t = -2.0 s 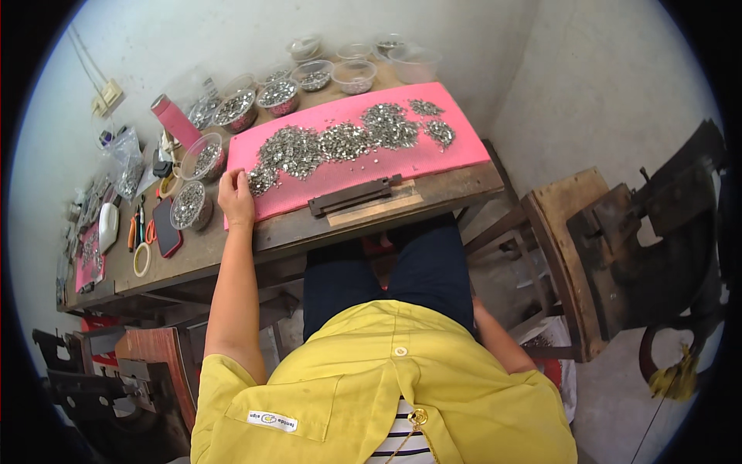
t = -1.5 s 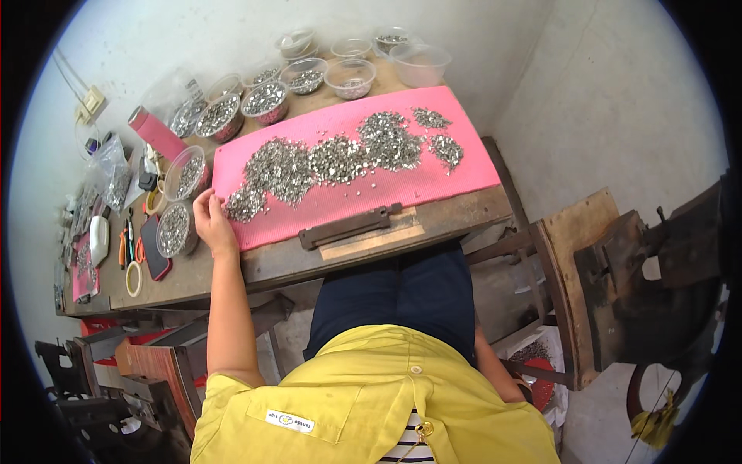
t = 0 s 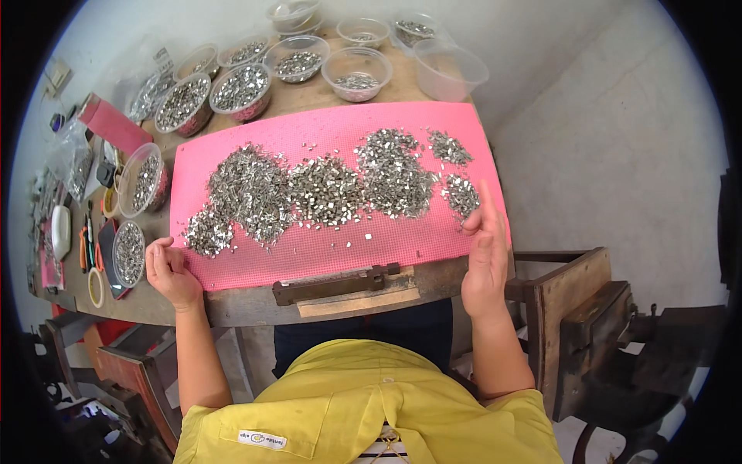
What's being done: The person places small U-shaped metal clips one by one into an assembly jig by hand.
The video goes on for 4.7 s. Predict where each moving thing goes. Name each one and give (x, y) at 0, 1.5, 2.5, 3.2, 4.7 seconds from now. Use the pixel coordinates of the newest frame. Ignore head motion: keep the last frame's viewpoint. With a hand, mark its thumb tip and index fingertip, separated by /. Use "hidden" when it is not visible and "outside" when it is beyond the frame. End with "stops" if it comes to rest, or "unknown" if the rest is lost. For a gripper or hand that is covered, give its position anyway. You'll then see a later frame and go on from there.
dark metal assembly jig with hinged lid: (336, 284) (336, 284) (336, 284) (330, 283) (354, 281)
pinch of thin metal pins: hidden (349, 85) (436, 183) (433, 192) (433, 192)
left hand: (152, 244)/(166, 239) (159, 260)/(172, 255) (168, 256)/(179, 252) (299, 300)/(292, 272) (204, 304)/(182, 281)
right hand: (479, 238)/(484, 189) (360, 92)/(359, 84) (440, 171)/(438, 164) (378, 289)/(373, 258) (415, 282)/(418, 257)

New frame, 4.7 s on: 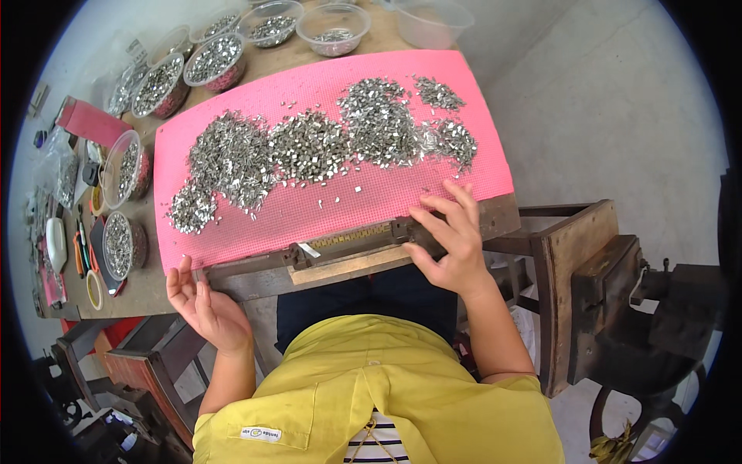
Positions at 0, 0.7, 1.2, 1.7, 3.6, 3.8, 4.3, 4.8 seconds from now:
left hand: (194, 284)/(171, 264) (322, 117)/(319, 102) (336, 97)/(328, 90) (329, 111)/(323, 109) (325, 99)/(327, 92) (328, 98)/(326, 93) (334, 89)/(325, 84) (318, 133)/(312, 129)
right hand: (415, 238)/(416, 210) (466, 107)/(467, 104) (471, 114)/(476, 115) (485, 117)/(482, 112) (480, 123)/(480, 121) (480, 123)/(479, 121) (483, 116)/(483, 114) (473, 164)/(471, 161)

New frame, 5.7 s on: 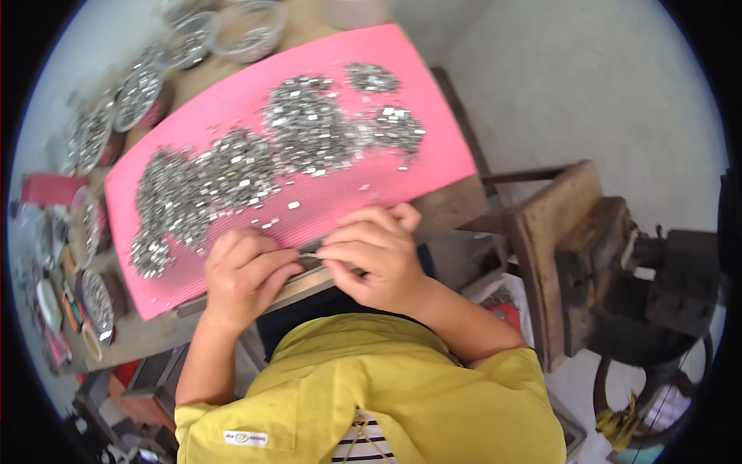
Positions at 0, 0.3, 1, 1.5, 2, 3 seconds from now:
assembled strip of silver metal links: (308, 254) (317, 263) (174, 257) hidden (39, 132) hidden
left hand: (294, 266)/(290, 250) (295, 268)/(293, 263) (168, 255)/(164, 237) unknown
right hand: (329, 259)/(326, 253) (340, 257)/(336, 257) outside (384, 237)/(369, 235) (379, 265)/(387, 234) (371, 260)/(367, 243)

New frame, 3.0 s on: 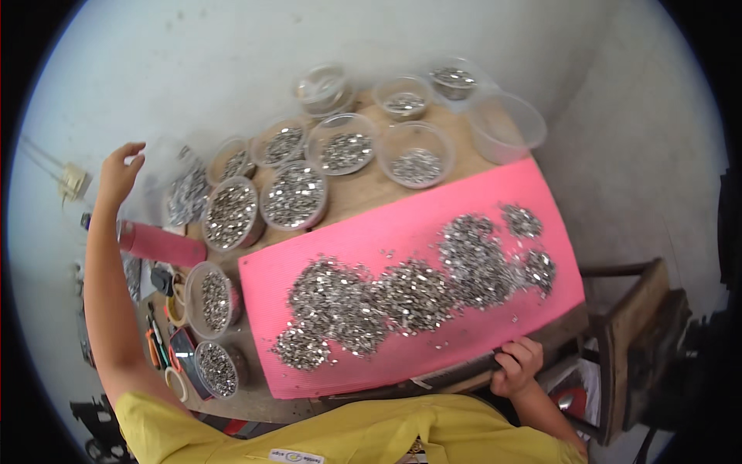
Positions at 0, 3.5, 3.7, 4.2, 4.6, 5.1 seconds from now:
left hand: (138, 157)/(140, 145) outside (431, 352)/(428, 335) (425, 337)/(422, 332) (423, 340)/(423, 334) (454, 363)/(455, 360)
right hand: (496, 367)/(496, 355) (525, 320)/(525, 313) (525, 316)/(526, 309) (521, 317)/(522, 310) (522, 320)/(524, 315) (501, 354)/(501, 350)

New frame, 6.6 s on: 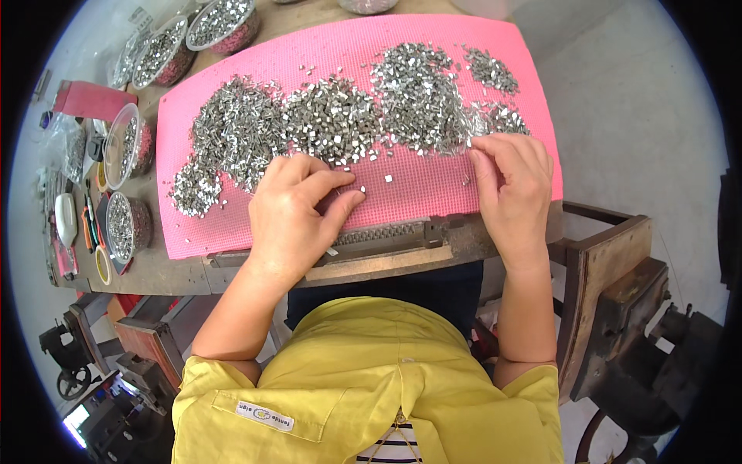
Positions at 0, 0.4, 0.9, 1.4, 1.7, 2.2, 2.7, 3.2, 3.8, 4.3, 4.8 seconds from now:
left hand: (353, 194)/(345, 179) (352, 195)/(348, 189) (359, 188)/(352, 183) (360, 183)/(356, 177) (356, 186)/(358, 181) (343, 194)/(339, 188) (390, 241)/(392, 233) (383, 239)/(388, 232) (387, 239)/(399, 218) outside unknown
right hand: (476, 154)/(478, 143) (418, 89)/(421, 84) (367, 65)/(370, 62) (429, 183)/(431, 180) (442, 179)/(443, 172) (429, 183)/(424, 179) (415, 236)/(418, 232) (406, 235)/(409, 230) (418, 232)/(419, 226) (389, 242)/(378, 237) (228, 220)/(198, 210)

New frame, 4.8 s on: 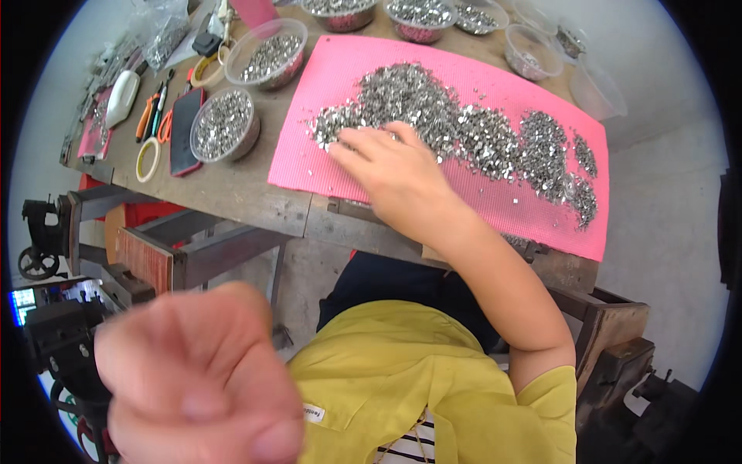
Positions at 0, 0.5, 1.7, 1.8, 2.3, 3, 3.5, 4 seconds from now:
left hand: outside (301, 192)/(302, 171) (348, 182)/(344, 176) (348, 182)/(343, 176) (346, 187)/(343, 179) (340, 190)/(340, 181) (334, 184)/(334, 175) (339, 179)/(338, 174)
right hand: (365, 174)/(337, 150) (411, 216)/(384, 188) (379, 192)/(376, 182) (384, 187)/(381, 178) (387, 193)/(383, 182) (373, 193)/(368, 183) (358, 189)/(362, 187) (489, 215)/(491, 212)

